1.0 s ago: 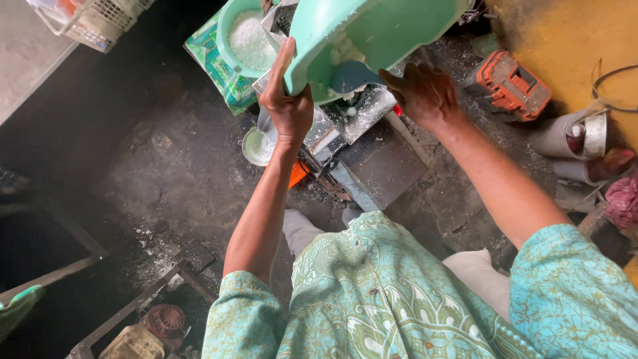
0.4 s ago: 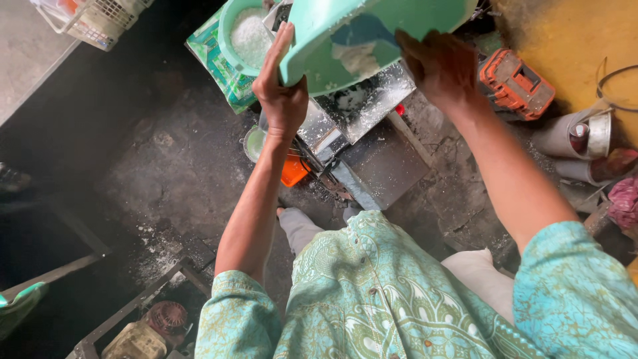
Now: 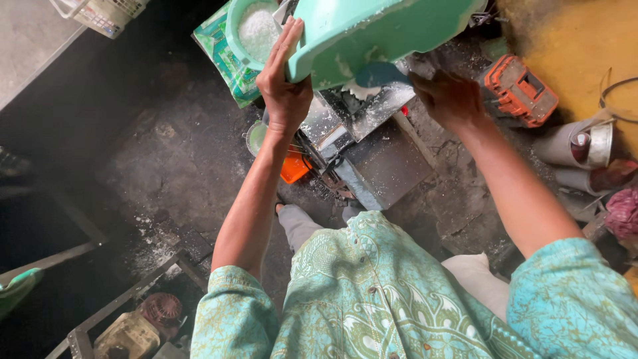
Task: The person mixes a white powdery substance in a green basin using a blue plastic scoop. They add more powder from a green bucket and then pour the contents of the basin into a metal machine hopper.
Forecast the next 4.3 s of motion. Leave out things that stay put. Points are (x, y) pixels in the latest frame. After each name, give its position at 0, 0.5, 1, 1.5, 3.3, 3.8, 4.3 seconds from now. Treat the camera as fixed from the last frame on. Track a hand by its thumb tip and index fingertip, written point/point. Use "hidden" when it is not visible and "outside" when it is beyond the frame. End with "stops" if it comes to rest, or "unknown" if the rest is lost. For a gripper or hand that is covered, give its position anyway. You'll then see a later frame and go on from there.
green plastic basin with chipped rim: (379, 28) (380, 27) (380, 22) (365, 24) (341, 39) (362, 34) (368, 32)
blue plastic scoop: (382, 75) (372, 70) (380, 61) (373, 77) (372, 4) (368, 79) (367, 74)
left hand: (304, 64)/(293, 25) (308, 56)/(295, 15) (301, 61)/(299, 12) (288, 64)/(281, 7) (280, 61)/(263, 20) (293, 65)/(274, 20) (293, 62)/(282, 12)
right hand: (413, 79)/(400, 67) (404, 81)/(394, 66) (414, 75)/(404, 57) (406, 88)/(396, 74) outside (403, 94)/(391, 78) (399, 97)/(392, 75)

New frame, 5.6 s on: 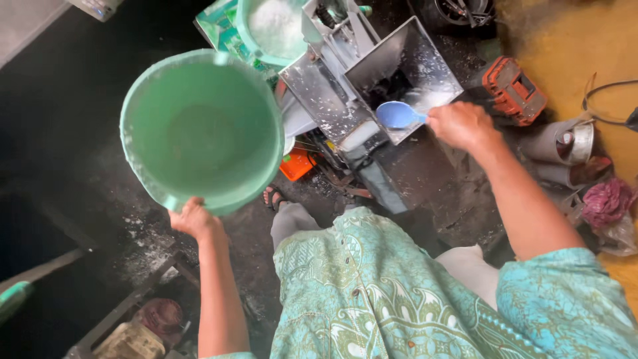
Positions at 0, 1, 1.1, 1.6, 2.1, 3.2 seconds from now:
green plastic basin with chipped rim: (202, 133) (198, 238) (195, 243) (186, 264) (163, 286) (88, 242)
blue plastic scoop: (401, 116) (338, 238) (356, 273) (345, 319) (325, 332) (251, 300)
left hand: (205, 198)/(172, 197) (189, 285)/(168, 290) (182, 284)/(164, 294) (183, 312)/(165, 317) (150, 337)/(136, 339) (70, 295)/(60, 291)
right hand: (429, 118)/(428, 122) (350, 259)/(351, 254) (363, 290)/(363, 288) (348, 341)/(350, 335) (328, 352)/(331, 346) (254, 321)/(259, 315)

